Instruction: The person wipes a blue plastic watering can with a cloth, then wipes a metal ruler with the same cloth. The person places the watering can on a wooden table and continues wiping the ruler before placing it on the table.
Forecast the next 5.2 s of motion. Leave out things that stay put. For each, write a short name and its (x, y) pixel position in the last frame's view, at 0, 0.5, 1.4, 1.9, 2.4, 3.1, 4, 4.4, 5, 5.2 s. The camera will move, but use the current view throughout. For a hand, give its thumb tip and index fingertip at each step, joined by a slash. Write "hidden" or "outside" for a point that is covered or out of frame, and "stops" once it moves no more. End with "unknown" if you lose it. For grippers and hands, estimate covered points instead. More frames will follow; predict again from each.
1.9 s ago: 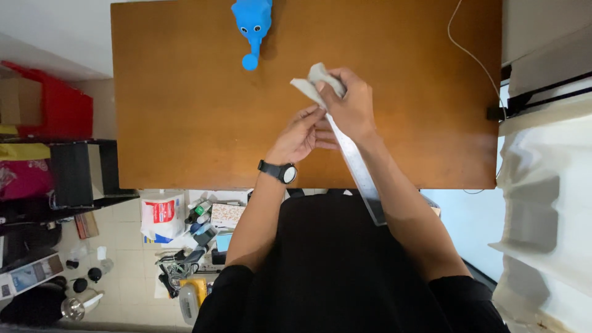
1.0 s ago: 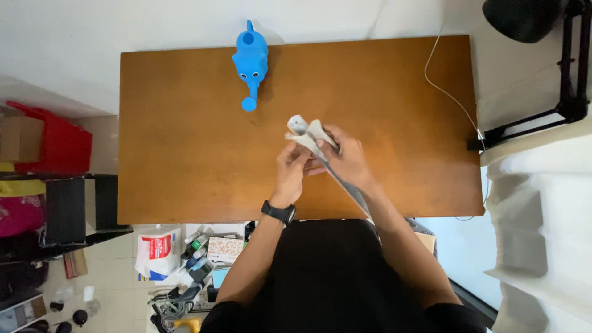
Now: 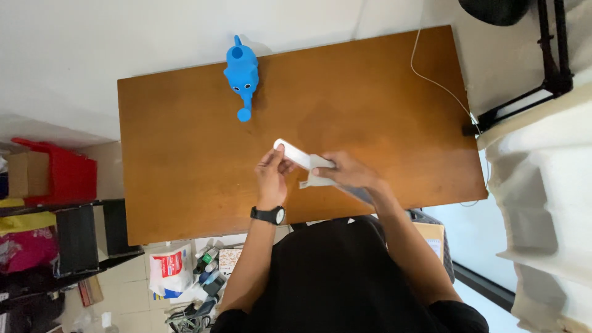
metal ruler: (326, 172) (291, 155) (279, 150) (285, 154) (284, 158) (349, 182) (322, 179) (321, 180) (329, 176) (333, 180)
light grey cloth: (320, 172) (330, 181) (336, 172) (339, 156) (339, 180) (319, 170) (340, 137) (336, 135) (329, 151) (327, 156)
left hand: (281, 146)/(283, 150) (290, 150)/(289, 152) (275, 144)/(276, 140) (272, 144)/(273, 133) (268, 147)/(266, 138) (303, 157)/(303, 153) (331, 177)/(329, 172) (326, 179)/(326, 176) (334, 175)/(337, 171) (327, 182)/(332, 175)
right hand: (310, 174)/(322, 176) (322, 180)/(330, 184) (339, 174)/(332, 163) (350, 163)/(345, 150) (340, 184)/(338, 172) (316, 173)/(315, 159) (342, 133)/(353, 120) (331, 142)/(344, 122) (325, 139)/(328, 136) (321, 144)/(326, 140)

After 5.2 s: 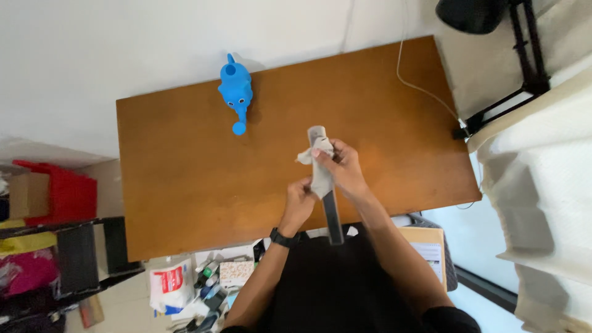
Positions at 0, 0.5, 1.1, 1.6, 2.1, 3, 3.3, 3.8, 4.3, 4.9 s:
metal ruler: (327, 187) (317, 181) (316, 185) (282, 176) (279, 170) (298, 176) (312, 183) (318, 179) (309, 186) (329, 170)
light grey cloth: (318, 164) (310, 160) (317, 184) (331, 199) (310, 182) (316, 180) (327, 184) (312, 174) (318, 185) (344, 153)
left hand: (321, 190)/(326, 182) (315, 179)/(319, 183) (280, 157)/(280, 156) (263, 159)/(262, 157) (267, 159)/(265, 155) (296, 166)/(291, 158) (278, 166)/(274, 157) (281, 167)/(278, 161) (283, 165)/(278, 158) (316, 195)/(312, 179)
right hand: (312, 152)/(317, 148) (305, 155)/(309, 148) (307, 191)/(306, 184) (327, 200)/(325, 197) (310, 186)/(306, 173) (309, 186)/(306, 180) (322, 193)/(319, 185) (314, 178)/(307, 165) (307, 193)/(305, 181) (336, 147)/(340, 140)

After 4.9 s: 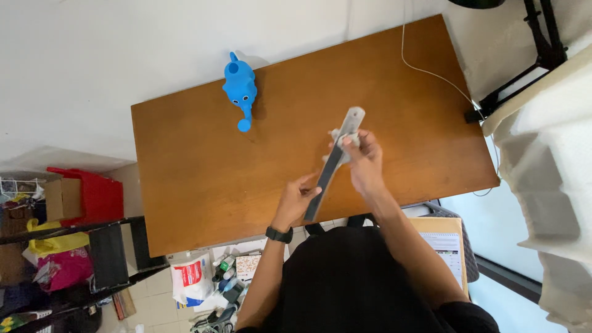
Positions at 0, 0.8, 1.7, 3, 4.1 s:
metal ruler: (333, 163) (321, 175) (296, 171) (334, 170) (302, 120)
light grey cloth: (344, 144) (314, 160) (348, 173) (326, 166) (353, 180)
left hand: (323, 189)/(319, 173) (327, 175)/(328, 177) (261, 152)/(262, 155) (299, 157)/(299, 158) (254, 161)/(257, 162)
right hand: (335, 138)/(340, 131) (315, 157)/(314, 148) (350, 176)/(344, 170) (321, 171)/(315, 158) (282, 141)/(284, 143)

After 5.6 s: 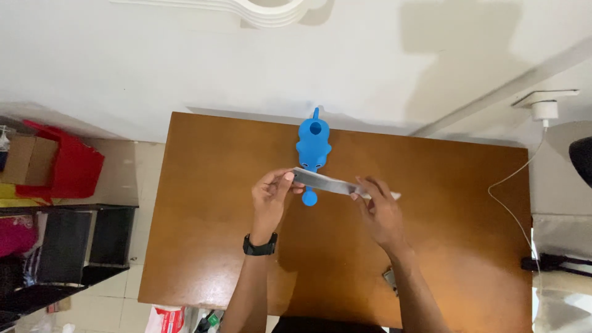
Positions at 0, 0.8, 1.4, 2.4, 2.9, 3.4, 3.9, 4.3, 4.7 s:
metal ruler: (344, 187) (337, 195) (337, 200) (392, 152) (387, 154) (383, 152) (383, 151) (369, 169) (351, 182)
left hand: (291, 174)/(295, 170) (310, 168)/(308, 157) (305, 164)/(297, 147) (317, 200)/(323, 195) (318, 202)/(321, 196) (314, 199)/(317, 193) (310, 196)/(313, 191) (307, 186)/(307, 183) (304, 174)/(304, 169)
right hand: (352, 197)/(356, 179) (345, 212)/(346, 211) (340, 214)/(341, 209) (384, 158)/(388, 163) (381, 159)/(386, 164) (379, 155)/(382, 160) (375, 160)/(381, 163) (363, 172)/(367, 177) (356, 193)/(362, 172)

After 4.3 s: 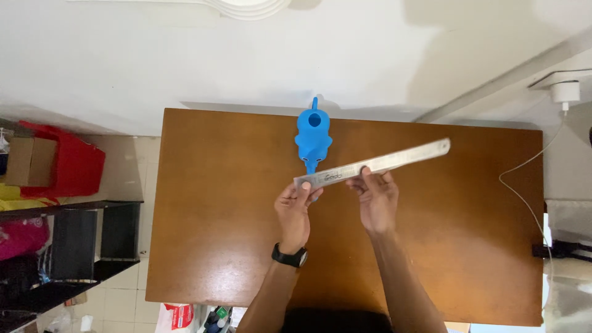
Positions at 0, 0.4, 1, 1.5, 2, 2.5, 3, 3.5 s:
metal ruler: (372, 166) (353, 180) (322, 174) (379, 111) (346, 86) (329, 84) (324, 87) (323, 90)
left hand: (307, 184)/(307, 180) (303, 172)/(303, 167) (318, 165)/(317, 154) (316, 152)/(296, 134) (321, 149)/(302, 127) (320, 149)/(302, 127) (320, 149)/(301, 127) (314, 154)/(300, 132)
right hand: (365, 167)/(370, 172) (359, 190)/(365, 167) (331, 205)/(336, 183) (352, 131)/(356, 125) (331, 107)/(331, 102) (321, 110)/(321, 112) (321, 111)/(323, 111) (331, 125)/(329, 117)

